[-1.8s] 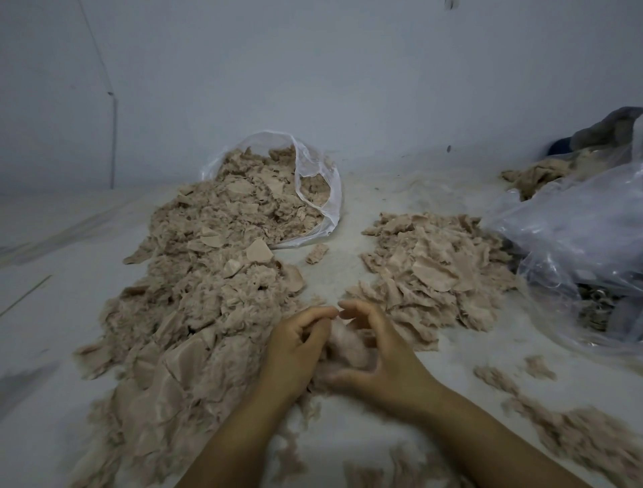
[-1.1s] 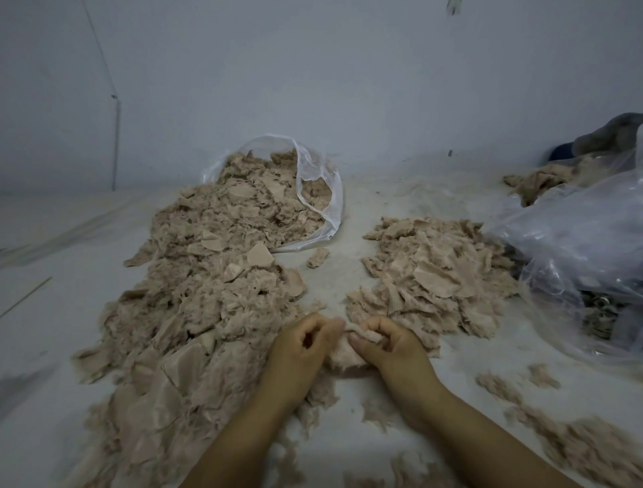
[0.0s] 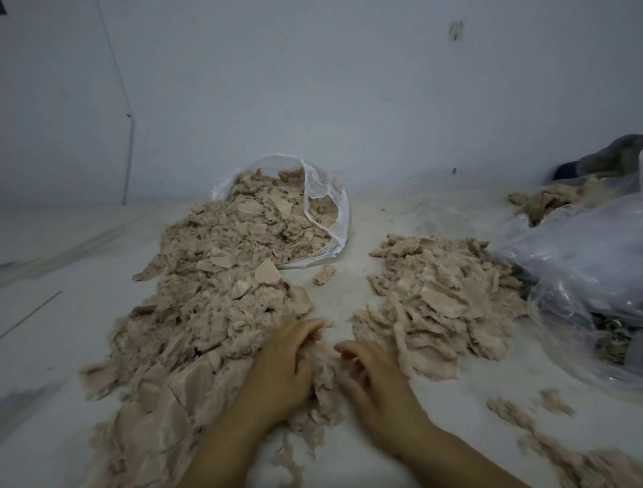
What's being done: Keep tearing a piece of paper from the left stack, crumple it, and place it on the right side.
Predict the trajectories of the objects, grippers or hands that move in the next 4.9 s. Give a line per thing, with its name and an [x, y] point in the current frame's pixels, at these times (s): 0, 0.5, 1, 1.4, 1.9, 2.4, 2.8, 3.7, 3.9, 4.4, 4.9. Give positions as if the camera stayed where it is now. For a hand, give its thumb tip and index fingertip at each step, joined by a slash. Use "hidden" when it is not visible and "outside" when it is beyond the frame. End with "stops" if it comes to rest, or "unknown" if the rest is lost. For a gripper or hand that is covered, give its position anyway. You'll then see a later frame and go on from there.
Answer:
tan paper scrap: hidden [326, 363] [336, 356] [343, 365] [347, 369] [346, 369] [359, 342] [349, 366] [349, 372] [359, 372] [372, 349]
left hand: [306, 353]/[332, 321] [335, 369]/[331, 358] [326, 336]/[319, 360] [331, 335]/[323, 363] [334, 334]/[328, 360] [328, 334]/[333, 360] [341, 349]/[338, 342] [331, 369]/[332, 374] [344, 344]/[332, 351] [334, 347]/[342, 359] [339, 355]/[346, 370]
right hand: [334, 372]/[326, 346] [365, 362]/[363, 371] [339, 354]/[358, 367] [330, 369]/[339, 344] [347, 348]/[358, 360] [339, 365]/[347, 367] [351, 344]/[358, 352] [355, 349]/[358, 349] [352, 349]/[352, 342] [353, 340]/[358, 351] [377, 326]/[379, 330]

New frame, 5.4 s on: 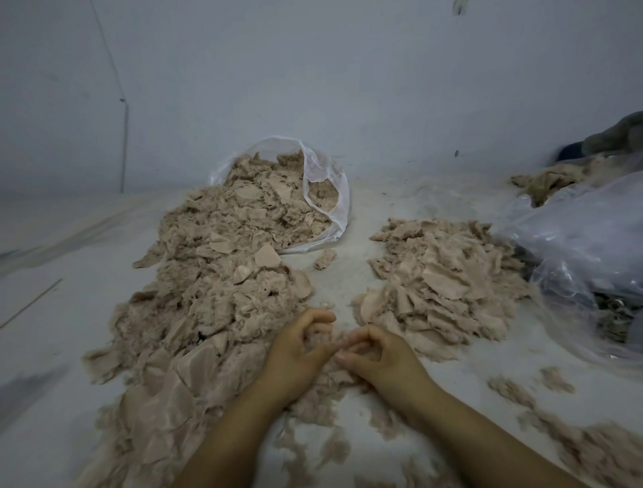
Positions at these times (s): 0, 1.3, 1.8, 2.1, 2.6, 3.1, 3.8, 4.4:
tan paper scrap: [340, 347] [351, 359] [352, 347] [350, 353] [374, 327] [346, 334] [424, 287] [426, 288]
clump of shredded tan paper: hidden [327, 395] [327, 395] [327, 395] [327, 395] [327, 395] [327, 395] [331, 379]
left hand: [337, 336]/[338, 318] [338, 332]/[341, 349] [338, 316]/[345, 330] [340, 322]/[349, 328] [331, 312]/[338, 309] [329, 311]/[335, 328] [316, 304]/[325, 315] [335, 333]/[342, 317]
right hand: [334, 353]/[341, 346] [343, 339]/[355, 348] [348, 329]/[360, 332] [346, 329]/[360, 329] [364, 315]/[364, 319] [353, 326]/[359, 327] [408, 286]/[377, 303] [346, 343]/[351, 332]

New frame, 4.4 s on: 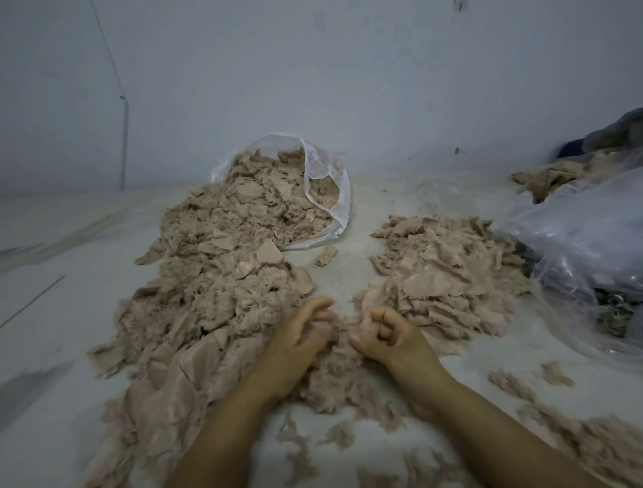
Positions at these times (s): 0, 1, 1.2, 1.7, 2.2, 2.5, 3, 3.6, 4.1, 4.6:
tan paper scrap: hidden [340, 342] [345, 338] [367, 320] [361, 332] [348, 328] [384, 286] hidden hidden hidden
tan paper scrap: hidden hidden hidden hidden hidden hidden hidden [350, 345] [358, 359] [351, 349]
clump of shredded tan paper: [335, 372] [340, 378] [339, 385] [341, 383] [333, 394] [333, 394] [333, 394] [330, 379] [329, 376] [323, 379]
left hand: [338, 328]/[344, 312] [327, 312]/[327, 332] [335, 313]/[338, 331] [359, 341]/[346, 351] [322, 304]/[338, 306] [331, 313]/[330, 299] [347, 320]/[337, 303] [333, 333]/[343, 328] [345, 362]/[349, 357] [323, 347]/[334, 328]
right hand: [348, 338]/[353, 327] [344, 331]/[349, 345] [336, 342]/[351, 361] [364, 318]/[391, 340] [387, 339]/[355, 321] [372, 326]/[350, 325] [375, 307]/[387, 270] [346, 356]/[350, 338] [378, 335]/[371, 295] [362, 339]/[368, 338]

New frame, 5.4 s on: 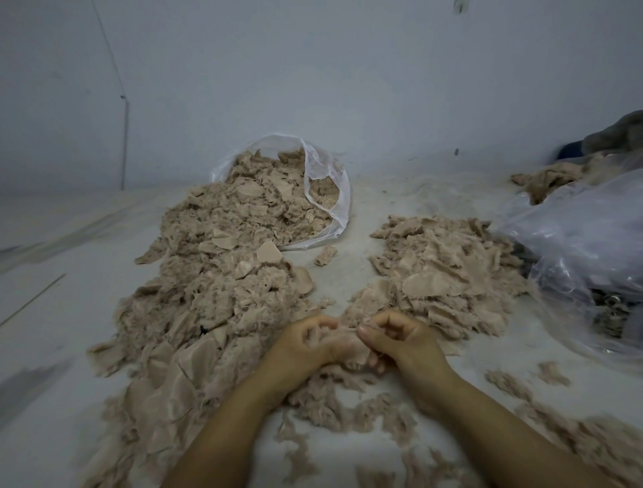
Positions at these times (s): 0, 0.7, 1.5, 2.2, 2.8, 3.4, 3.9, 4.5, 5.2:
tan paper scrap: [348, 346] [359, 341] [358, 341] [366, 335] [365, 340] [415, 263] [423, 262] stops
tan paper scrap: hidden hidden hidden hidden hidden hidden [341, 350] [351, 342] [348, 338]
clump of shredded tan paper: [321, 397] [333, 397] [333, 397] [333, 397] [322, 380] [326, 371] [329, 379] [338, 381] [328, 379]
left hand: [355, 343]/[349, 333] [349, 337]/[345, 339] [351, 329]/[347, 338] [346, 325]/[341, 350] [320, 307]/[327, 328] [321, 308]/[326, 328] [326, 307]/[330, 327] [353, 336]/[353, 348] [347, 335]/[350, 341]
right hand: [360, 331]/[363, 338] [362, 320]/[373, 333] [358, 321]/[367, 332] [379, 308]/[388, 321] [373, 310]/[381, 326] [415, 282]/[398, 290] [334, 376]/[334, 356] [350, 327]/[355, 342] [341, 340]/[347, 342]

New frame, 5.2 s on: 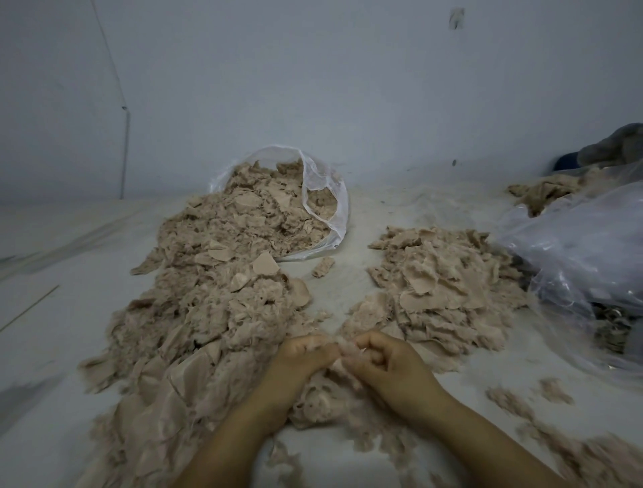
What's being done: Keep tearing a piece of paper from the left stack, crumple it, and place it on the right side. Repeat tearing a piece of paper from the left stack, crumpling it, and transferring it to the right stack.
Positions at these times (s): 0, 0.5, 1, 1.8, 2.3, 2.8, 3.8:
tan paper scrap: [345, 354] [347, 356] [383, 322] [416, 298] stops
tan paper scrap: hidden hidden hidden [353, 342] [344, 359] [364, 337] [360, 346]
clump of shredded tan paper: [323, 397] [324, 401] [316, 388] [330, 386] [332, 385] [328, 389] [320, 396]
left hand: [343, 351]/[347, 357] [343, 336]/[355, 356] [331, 333]/[335, 355] [339, 350]/[339, 366] [339, 332]/[342, 351] [359, 359]/[356, 375] [363, 350]/[340, 347]
right hand: [337, 356]/[344, 357] [352, 343]/[343, 341] [401, 297]/[397, 332] [359, 336]/[358, 335] [343, 351]/[340, 346] [363, 332]/[366, 338] [356, 331]/[367, 335]

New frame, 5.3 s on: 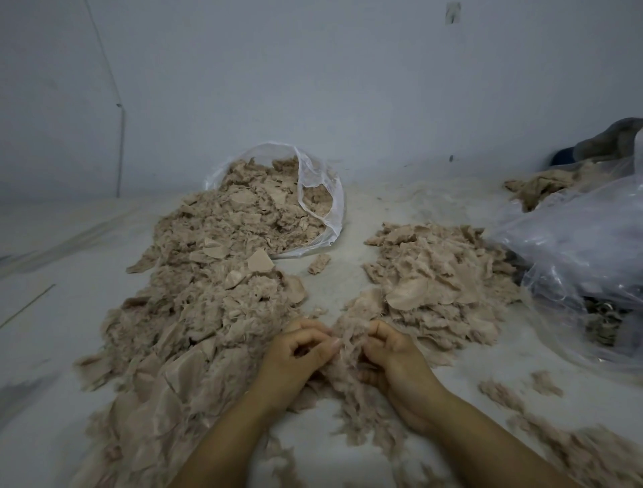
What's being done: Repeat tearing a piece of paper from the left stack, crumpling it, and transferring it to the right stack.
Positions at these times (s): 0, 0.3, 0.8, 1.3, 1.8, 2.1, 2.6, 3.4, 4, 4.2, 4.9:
tan paper scrap: hidden hidden [346, 336] [348, 347] [351, 368] [361, 359] [353, 379] [372, 334] [412, 310] stops
clump of shredded tan paper: [347, 367] [340, 375] [338, 376] [334, 377] [324, 381] [332, 384] [319, 385] [313, 362] [324, 361] [332, 380] [340, 382]
left hand: [339, 344]/[343, 351] [333, 332]/[331, 348] [324, 322]/[335, 320] [353, 366]/[344, 332] [335, 345]/[341, 340] [354, 349]/[347, 351] [340, 338]/[343, 351] [312, 325]/[317, 343] [316, 318]/[323, 328] [311, 317]/[322, 325] [331, 337]/[334, 338]
right hand: [354, 340]/[347, 340] [336, 346]/[342, 333] [354, 335]/[354, 313] [340, 345]/[343, 325] [340, 345]/[346, 356] [352, 327]/[350, 338] [336, 342]/[350, 357] [366, 319]/[369, 320] [339, 355]/[342, 356] [366, 375]/[346, 365] [338, 352]/[343, 324]

